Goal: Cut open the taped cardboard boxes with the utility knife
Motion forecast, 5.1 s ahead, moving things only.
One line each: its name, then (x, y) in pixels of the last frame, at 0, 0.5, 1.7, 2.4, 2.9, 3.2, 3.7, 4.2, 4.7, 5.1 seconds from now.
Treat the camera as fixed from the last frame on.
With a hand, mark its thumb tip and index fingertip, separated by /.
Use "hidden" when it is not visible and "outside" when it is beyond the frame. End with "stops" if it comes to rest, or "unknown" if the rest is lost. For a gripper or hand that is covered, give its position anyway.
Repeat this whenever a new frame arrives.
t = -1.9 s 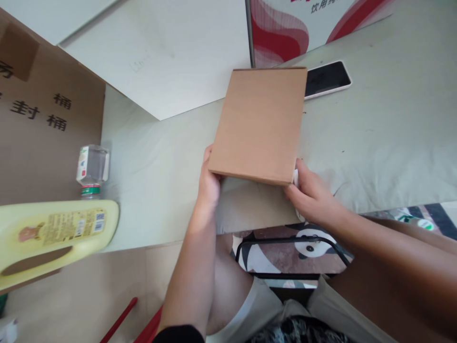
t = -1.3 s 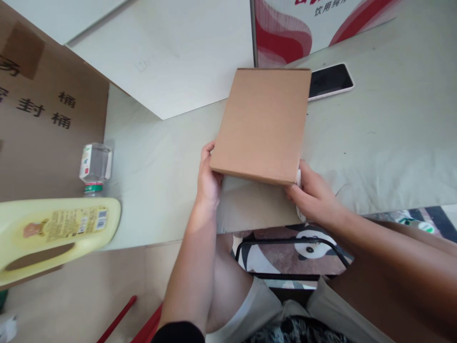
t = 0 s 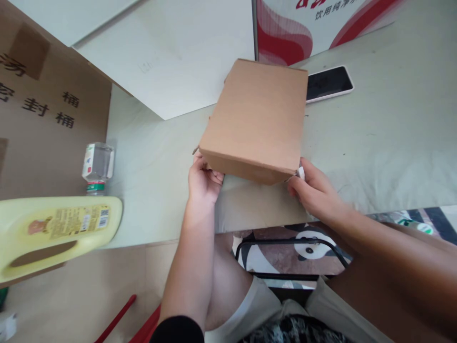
small taped brown cardboard box: (256, 120) (261, 126) (252, 134) (250, 134) (251, 133) (253, 134) (239, 177) (222, 167) (226, 168) (227, 172)
white utility knife: (301, 173) (305, 171) (297, 178) (295, 175) (298, 180) (303, 188) (311, 229) (327, 275) (277, 298) (278, 284)
left hand: (211, 157)/(206, 153) (201, 149)/(222, 147) unknown
right hand: (287, 178)/(289, 179) (291, 176)/(293, 175) (283, 181)/(285, 180) (281, 179)/(281, 174) (284, 181)/(285, 179) (285, 181)/(287, 178) (285, 192)/(284, 192) (300, 234)/(296, 216) (260, 252)/(261, 258) (264, 243)/(272, 259)

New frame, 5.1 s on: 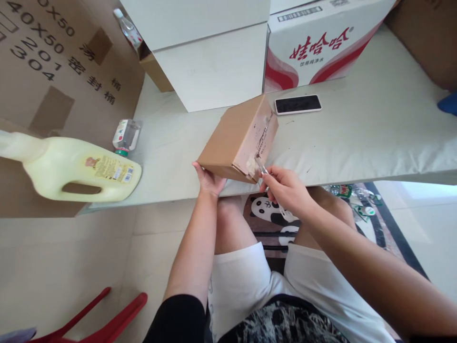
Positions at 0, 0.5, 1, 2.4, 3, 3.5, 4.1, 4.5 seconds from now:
small taped brown cardboard box: (239, 139) (250, 147) (246, 141) (252, 145) (246, 140) (247, 137) (256, 145) (256, 145)
white utility knife: (268, 178) (285, 198) (296, 201) (292, 150) (305, 169) (298, 148) stops
left hand: (191, 159)/(220, 148) (243, 176)/(233, 157) (241, 169)/(230, 153) (236, 174)/(231, 156) (233, 168)/(228, 153) (208, 161)/(222, 152) (231, 176)/(228, 152) (232, 173)/(229, 154)
right hand: (260, 174)/(263, 185) (270, 179)/(273, 188) (281, 193)/(280, 198) (282, 151)/(283, 158) (296, 165)/(293, 164) (276, 165)/(269, 156) (269, 158)/(271, 154) (269, 157)/(280, 154)

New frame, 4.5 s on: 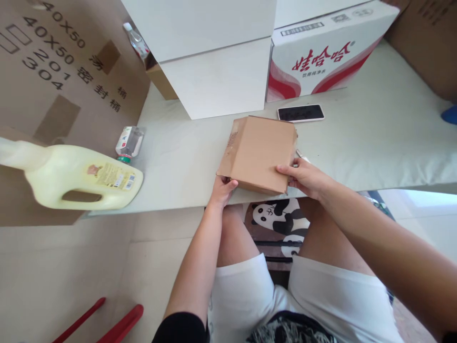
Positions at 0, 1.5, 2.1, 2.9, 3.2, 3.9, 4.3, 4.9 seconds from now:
small taped brown cardboard box: (260, 154) (251, 151) (248, 148) (251, 151) (254, 153) (253, 152) (254, 153) (246, 140)
white utility knife: (301, 158) (279, 183) (276, 183) (276, 182) (277, 185) (271, 181) (274, 187) (284, 196)
left hand: (235, 182)/(232, 162) (216, 175)/(226, 163) (212, 170)/(224, 160) (231, 178)/(231, 161) (234, 180)/(233, 163) (227, 176)/(229, 163) (232, 176)/(231, 164) (227, 173)/(226, 160)
right hand: (273, 167)/(284, 163) (276, 190)/(270, 187) (279, 186)/(272, 193) (278, 183)/(274, 194) (279, 187)/(279, 199) (274, 185)/(277, 192) (277, 192)/(278, 203) (286, 200)/(285, 214)

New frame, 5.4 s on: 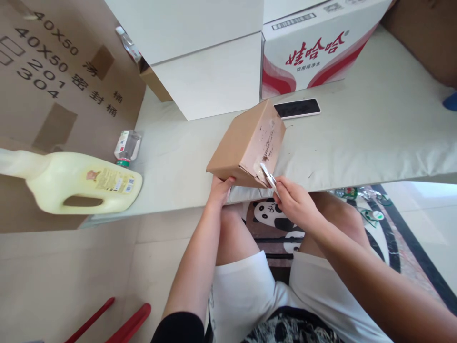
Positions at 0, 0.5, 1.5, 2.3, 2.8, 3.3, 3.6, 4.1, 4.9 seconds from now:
white utility knife: (270, 178) (281, 183) (281, 175) (278, 168) (292, 155) (291, 163) stops
right hand: (275, 183)/(273, 195) (285, 185)/(284, 198) (284, 178)/(282, 190) (283, 171)/(279, 180) (297, 158)/(295, 164) (296, 166)/(296, 166) stops

